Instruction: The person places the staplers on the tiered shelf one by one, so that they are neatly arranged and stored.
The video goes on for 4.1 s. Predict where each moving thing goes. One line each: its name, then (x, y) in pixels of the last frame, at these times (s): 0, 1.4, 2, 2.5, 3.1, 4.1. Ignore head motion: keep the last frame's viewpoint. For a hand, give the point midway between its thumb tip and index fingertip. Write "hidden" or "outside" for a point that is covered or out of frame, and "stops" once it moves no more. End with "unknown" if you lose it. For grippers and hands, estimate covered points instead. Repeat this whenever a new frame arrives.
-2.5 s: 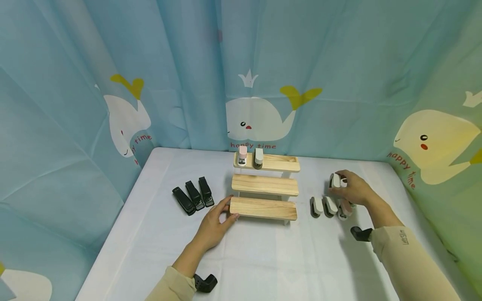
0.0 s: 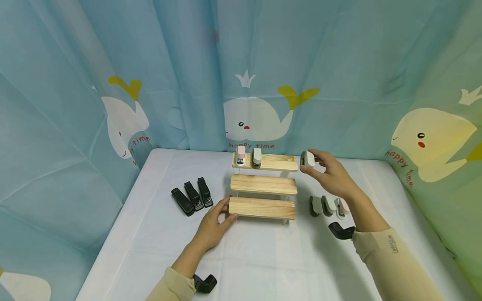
small white and grey stapler: (307, 160) (281, 157) (276, 157) stops
right hand: (315, 158) (288, 156) (281, 156) (278, 156) (278, 155) (282, 158)

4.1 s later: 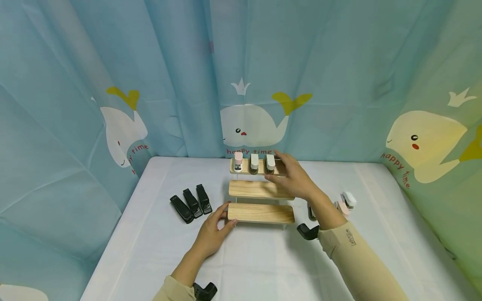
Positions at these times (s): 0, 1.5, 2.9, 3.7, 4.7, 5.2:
small white and grey stapler: (311, 212) (311, 212) (311, 208) (311, 208) (310, 201) (306, 195)
right hand: (279, 162) (312, 177) (318, 206) (318, 208) (316, 199) (313, 193)

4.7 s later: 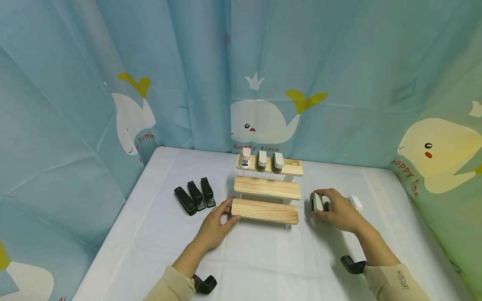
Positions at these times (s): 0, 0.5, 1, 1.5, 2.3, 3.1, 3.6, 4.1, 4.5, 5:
small white and grey stapler: (316, 202) (313, 196) (311, 186) (311, 176) (303, 165) (294, 163) stops
right hand: (322, 201) (320, 195) (318, 185) (319, 174) (310, 163) (301, 160) stops

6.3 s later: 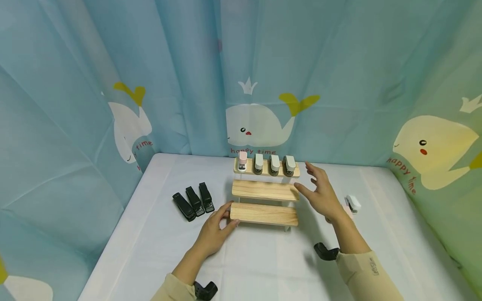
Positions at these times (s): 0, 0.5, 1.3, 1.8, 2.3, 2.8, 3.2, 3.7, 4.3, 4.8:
small white and grey stapler: (327, 214) (327, 214) (327, 214) (329, 210) (329, 210) (328, 209) (326, 209) (324, 204) (318, 200) (312, 196)
right hand: (310, 173) (318, 184) (329, 204) (337, 209) (338, 211) (336, 211) (333, 210) (329, 204) (324, 200) (319, 196)

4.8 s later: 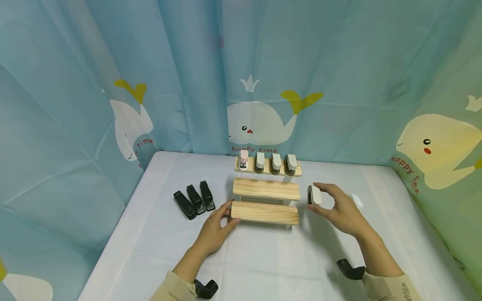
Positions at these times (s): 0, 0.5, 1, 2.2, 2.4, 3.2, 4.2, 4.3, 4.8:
small white and grey stapler: (314, 196) (306, 192) (294, 191) (265, 191) (262, 190) (254, 187) (250, 185) stops
right hand: (321, 195) (312, 191) (301, 190) (272, 191) (267, 190) (260, 186) stops

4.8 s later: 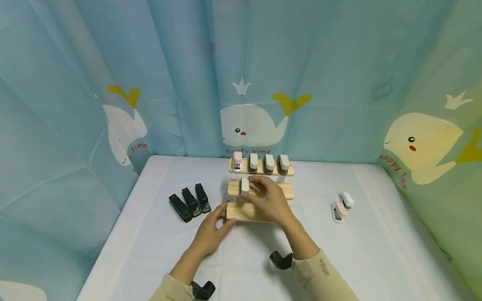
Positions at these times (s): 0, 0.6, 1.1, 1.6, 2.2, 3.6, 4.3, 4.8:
right hand: (255, 187) (267, 190) (287, 190) (309, 195) (329, 200) (347, 211) stops

